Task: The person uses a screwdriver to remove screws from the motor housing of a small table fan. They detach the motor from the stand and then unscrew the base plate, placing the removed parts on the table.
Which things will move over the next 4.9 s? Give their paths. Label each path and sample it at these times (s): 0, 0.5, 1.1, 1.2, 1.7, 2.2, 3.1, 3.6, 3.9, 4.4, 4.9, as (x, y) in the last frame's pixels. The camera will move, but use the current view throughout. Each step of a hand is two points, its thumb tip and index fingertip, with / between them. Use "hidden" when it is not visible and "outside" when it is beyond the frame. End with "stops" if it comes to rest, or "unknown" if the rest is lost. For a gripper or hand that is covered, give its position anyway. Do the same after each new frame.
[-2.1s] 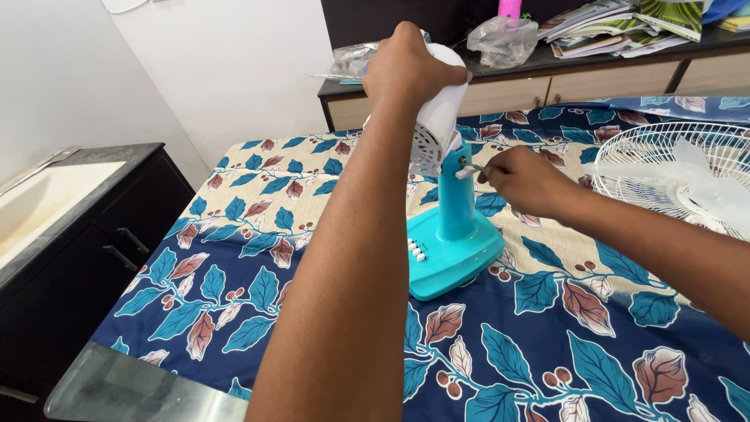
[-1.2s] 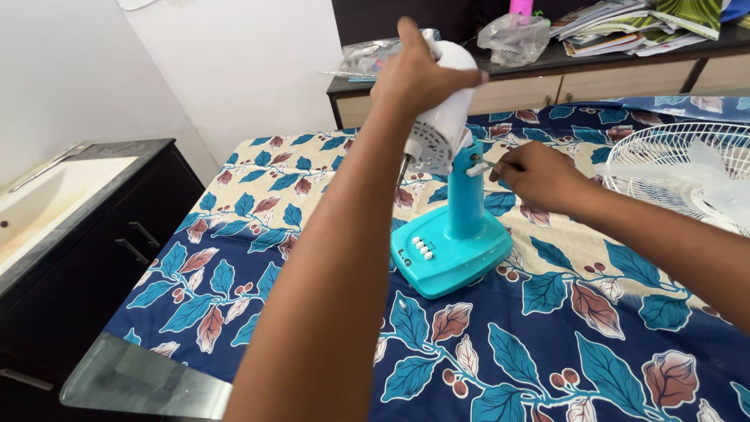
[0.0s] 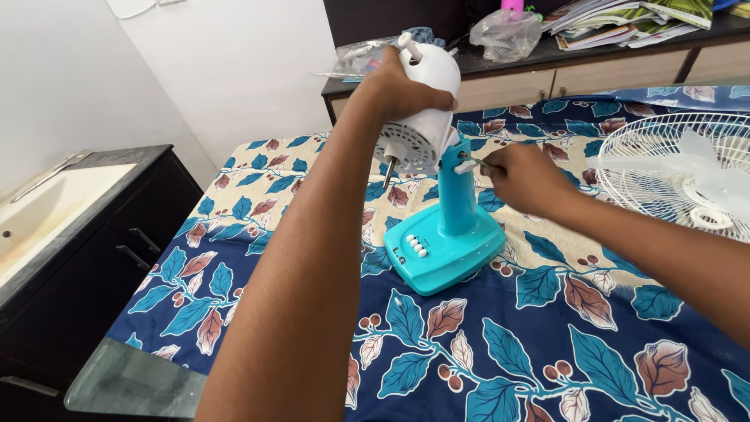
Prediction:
teal table fan with white motor: (449, 166) (449, 168) (447, 167) (448, 166) (446, 166) (447, 164) (431, 149) (431, 131) (430, 126) (441, 111) (437, 115)
green-handled screwdriver: (491, 168) (489, 163) (483, 160) (490, 158) (479, 154) (487, 162) (480, 161) (482, 151) (474, 156) (475, 158) (516, 155)
left hand: (449, 109)/(393, 50) (448, 105)/(391, 50) (447, 105)/(386, 49) (446, 104)/(389, 49) (442, 105)/(385, 51) (446, 106)/(386, 54) (433, 75)/(389, 63) (455, 151)/(360, 126) (445, 134)/(366, 113) (459, 121)/(374, 95) (452, 127)/(368, 103)
right hand: (485, 169)/(480, 166) (489, 165)/(486, 174) (505, 170)/(497, 156) (481, 157)/(489, 158) (501, 172)/(498, 154) (487, 169)/(478, 183) (453, 172)/(470, 156) (461, 154)/(471, 151) (451, 164)/(468, 156) (451, 161)/(470, 148) (503, 159)/(501, 146)

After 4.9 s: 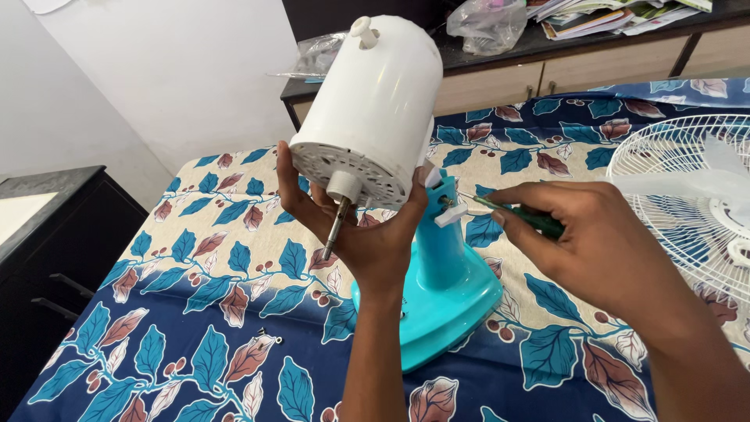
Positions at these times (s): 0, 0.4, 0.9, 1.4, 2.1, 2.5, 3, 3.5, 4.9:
green-handled screwdriver: (516, 213) (507, 214) (500, 217) (498, 214) (493, 211) (497, 211) (494, 205) stops
right hand: (499, 222)/(493, 198) (494, 224)/(500, 223) (491, 223)/(489, 228) (491, 222)/(485, 207) (490, 221)/(491, 210) (486, 223)/(489, 206) (489, 219)/(491, 203) stops

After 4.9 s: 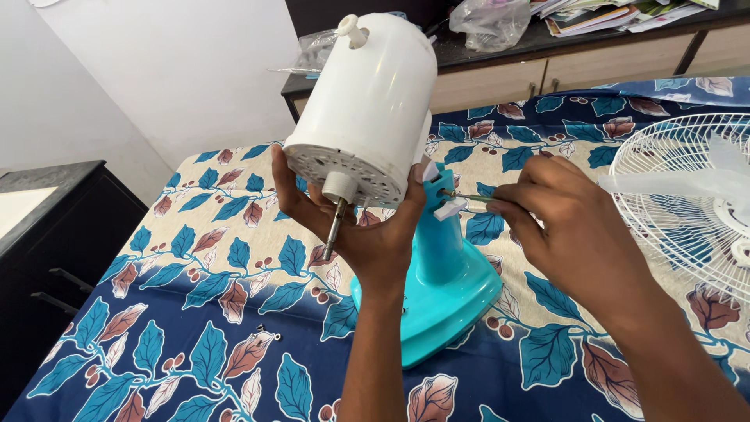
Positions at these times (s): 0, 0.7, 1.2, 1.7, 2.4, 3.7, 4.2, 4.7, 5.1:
green-handled screwdriver: (496, 200) (495, 203) (491, 198) (495, 206) (503, 207) (497, 194) (516, 222) (503, 225) (497, 238)
left hand: (420, 175)/(286, 161) (420, 174)/(284, 162) (421, 174)/(288, 162) (420, 174)/(284, 163) (421, 175)/(285, 163) (421, 173)/(286, 160) (423, 174)/(288, 162) (429, 173)/(293, 164) (441, 177)/(300, 161)
right hand: (493, 212)/(497, 199) (492, 211)/(493, 202) (496, 198)/(490, 192) (501, 212)/(503, 212) (488, 207)/(507, 220) (507, 207)/(504, 192) (462, 216)/(473, 197) (453, 204)/(460, 195) (457, 212)/(465, 197)

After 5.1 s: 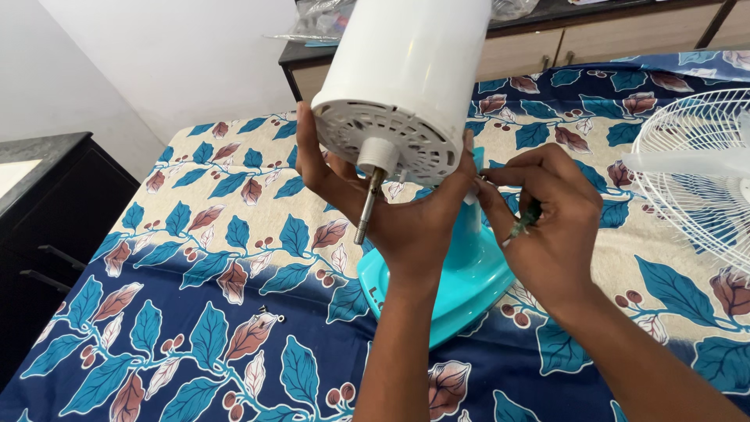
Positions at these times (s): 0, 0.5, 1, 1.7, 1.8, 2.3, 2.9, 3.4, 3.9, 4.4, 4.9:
teal table fan with white motor: (436, 134) (433, 136) (432, 136) (429, 136) (429, 135) (426, 143) stops
green-handled screwdriver: (524, 219) (526, 214) (529, 207) (557, 204) (567, 168) (557, 191) (544, 189) (542, 186) (532, 182) (554, 186) (547, 185)
left hand: (468, 150)/(313, 130) (466, 146)/(310, 130) (464, 149)/(310, 131) (461, 147)/(307, 129) (460, 149)/(307, 132) (449, 148)/(308, 136) (444, 149)/(304, 140) stops
right hand: (480, 191)/(490, 174) (476, 188)/(487, 176) (479, 195)/(492, 177) (534, 225)/(541, 204) (556, 198)/(548, 191) (546, 206)/(539, 191) (527, 199)/(520, 187) (532, 200)/(527, 188) (533, 191)/(527, 179) (542, 194)/(534, 178) (536, 187)/(533, 184)

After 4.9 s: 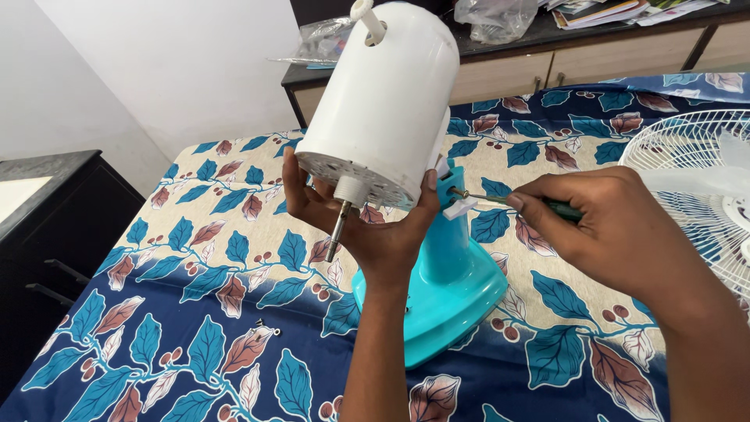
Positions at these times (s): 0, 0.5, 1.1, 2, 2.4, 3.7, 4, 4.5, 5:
green-handled screwdriver: (527, 204) (511, 193) (512, 203) (510, 198) (520, 203) (513, 196) (519, 203) (511, 195) (516, 202)
right hand: (516, 206)/(515, 203) (509, 211)/(505, 196) (506, 211)/(506, 204) (509, 212)/(503, 193) (495, 213)/(496, 187) (504, 210)/(509, 194) (501, 213)/(499, 202) (513, 210)/(508, 193) (512, 211)/(510, 210)

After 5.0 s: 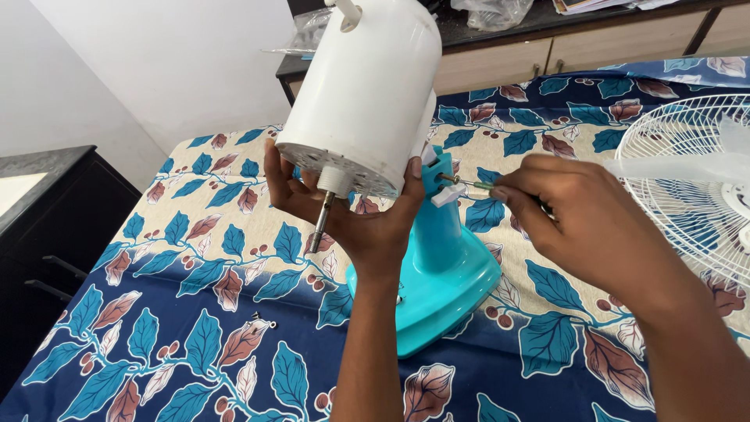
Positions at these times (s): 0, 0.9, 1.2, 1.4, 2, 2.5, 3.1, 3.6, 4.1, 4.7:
teal table fan with white motor: (395, 155) (395, 154) (395, 154) (395, 153) (393, 156) (400, 153) (400, 155) (403, 159) (403, 162) (413, 182)
green-handled screwdriver: (506, 190) (506, 191) (502, 183) (502, 182) (480, 197) (480, 210) (481, 217) (470, 226) (457, 219) (480, 202)
left hand: (412, 163)/(282, 161) (414, 161)/(285, 157) (414, 161)/(285, 159) (414, 161)/(283, 157) (414, 164)/(281, 159) (429, 159)/(287, 158) (428, 164)/(287, 156) (430, 168)/(289, 158) (434, 170)/(294, 150) (434, 182)/(297, 148)
right hand: (503, 199)/(501, 198) (496, 194)/(503, 207) (501, 197)/(500, 178) (504, 200)/(504, 183) (440, 204)/(458, 176) (464, 200)/(464, 193) (454, 199)/(458, 190) (467, 195)/(472, 189) (464, 203)/(470, 197) (489, 206)/(488, 189)

